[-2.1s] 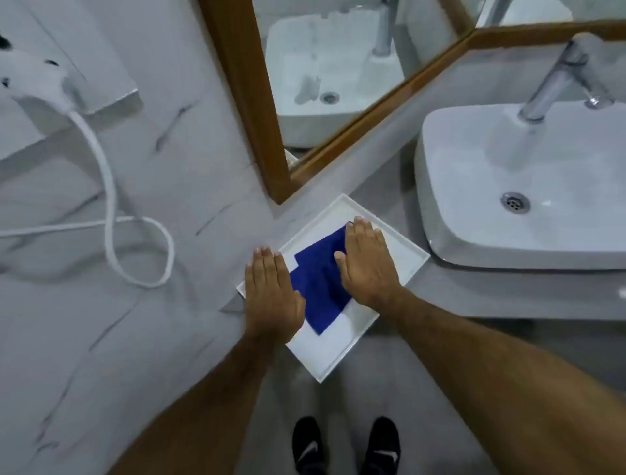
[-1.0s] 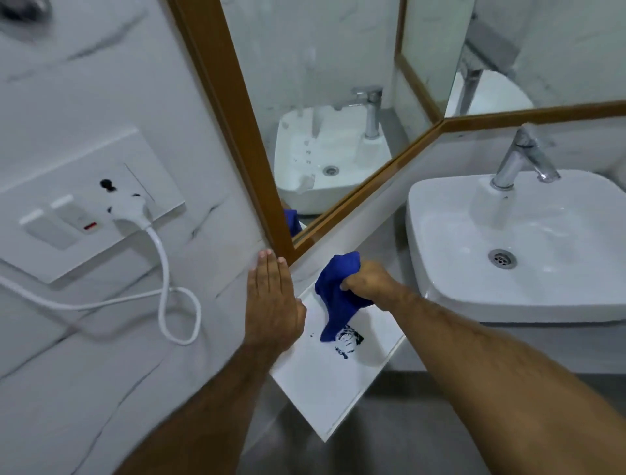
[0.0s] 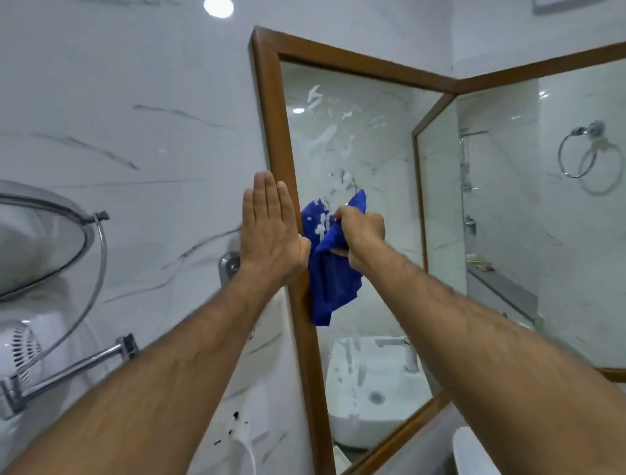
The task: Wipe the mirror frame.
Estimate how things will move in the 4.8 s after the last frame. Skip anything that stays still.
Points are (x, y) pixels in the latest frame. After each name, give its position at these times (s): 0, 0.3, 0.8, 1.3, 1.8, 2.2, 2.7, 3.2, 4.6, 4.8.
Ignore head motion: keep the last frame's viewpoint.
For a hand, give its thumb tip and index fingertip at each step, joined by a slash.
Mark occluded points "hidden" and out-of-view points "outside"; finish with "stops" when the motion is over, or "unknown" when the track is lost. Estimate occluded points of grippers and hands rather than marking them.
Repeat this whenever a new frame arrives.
blue cloth: (337, 262) (332, 200) (315, 156) (311, 129) (316, 130) (323, 126) (316, 130) (316, 128) (325, 118) (345, 124)
left hand: (295, 233)/(273, 181) (260, 155)/(233, 95) (258, 108)/(239, 51) (262, 89)/(251, 35) (267, 79)/(256, 21) (267, 82)/(258, 23) stops
right hand: (336, 219)/(337, 218) (328, 143)/(329, 146) (336, 86)/(329, 106) (304, 63)/(291, 83) (295, 92)/(304, 68) (311, 84)/(314, 71) (293, 95)/(301, 71) (288, 90)/(302, 69) (302, 104)/(302, 69) (326, 99)/(332, 69)

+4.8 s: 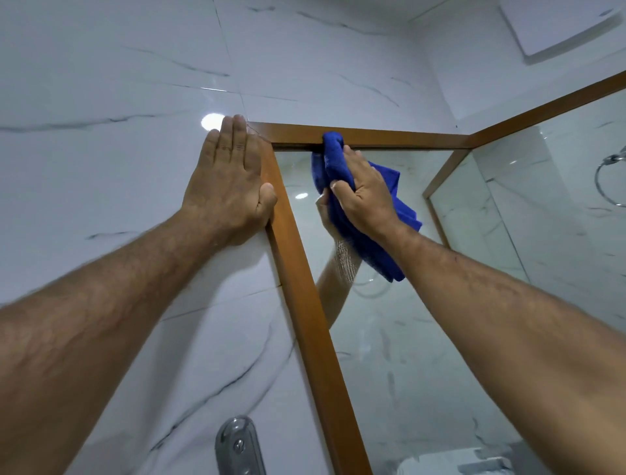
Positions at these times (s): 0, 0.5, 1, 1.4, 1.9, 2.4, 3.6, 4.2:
blue cloth: (364, 206) (337, 222) (363, 288) (357, 280) (365, 300) (385, 360) (403, 427) outside
left hand: (265, 183)/(247, 125) (266, 192)/(245, 137) (279, 222)/(254, 169) (283, 242)/(262, 189) (287, 251)/(263, 197) (299, 290)/(272, 232) (321, 363)/(288, 302) (319, 373)/(287, 313)
right hand: (335, 183)/(335, 151) (301, 219)/(299, 179) (323, 283)/(318, 236) (318, 276)/(322, 233) (329, 290)/(330, 246) (343, 369)/(348, 315) (367, 444)/(368, 380) outside/(391, 438)

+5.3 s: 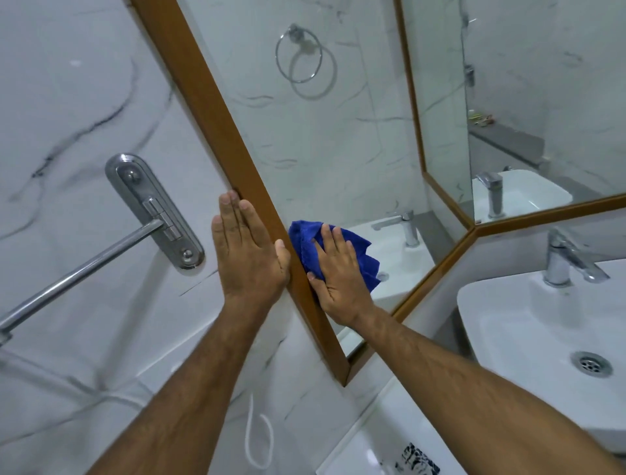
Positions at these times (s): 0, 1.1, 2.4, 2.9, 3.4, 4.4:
blue cloth: (333, 255) (350, 315) (317, 208) (370, 335) (364, 358) (318, 229)
left hand: (277, 237)/(239, 198) (309, 287)/(270, 255) (259, 195)/(221, 143) (267, 207)/(224, 167) (268, 209)/(227, 168) (269, 213)/(231, 169)
right hand: (312, 269)/(317, 231) (341, 333)/(343, 300) (286, 198)/(300, 167) (354, 306)/(381, 295) (360, 368)/(363, 348) (313, 246)/(326, 217)

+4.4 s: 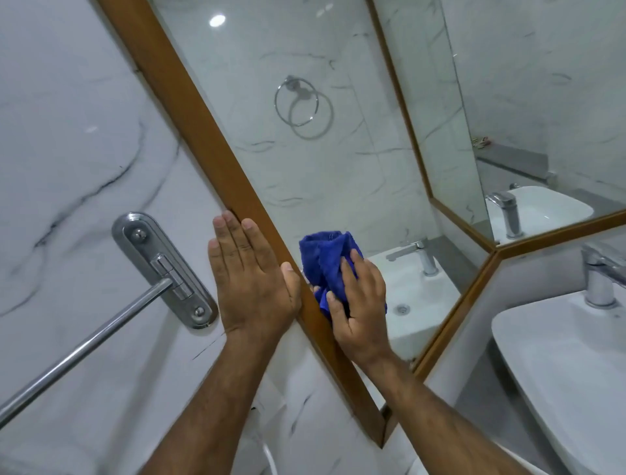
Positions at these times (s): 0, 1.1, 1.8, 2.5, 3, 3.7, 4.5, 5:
blue cloth: (335, 269) (352, 321) (347, 301) (382, 377) (408, 415) (404, 418) (382, 334) (420, 371)
left hand: (282, 257)/(240, 216) (288, 273)/(248, 238) (289, 271)/(248, 236) (309, 306)/(268, 274) (329, 330)/(295, 302) stops
right hand: (330, 288)/(341, 255) (350, 343)/(337, 323) (347, 317)/(330, 299) (401, 420)/(375, 375) (414, 468)/(383, 407) (410, 445)/(398, 393) (375, 349)/(383, 322) (415, 399)/(416, 368)

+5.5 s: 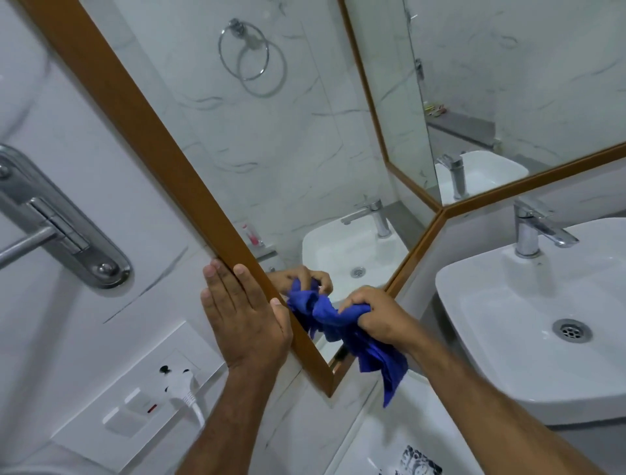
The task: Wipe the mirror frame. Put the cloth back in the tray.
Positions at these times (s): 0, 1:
blue cloth: (354, 335) (395, 421)
left hand: (272, 293)/(228, 259) outside/(344, 435)
right hand: (360, 321)/(345, 324) (421, 430)/(405, 421)

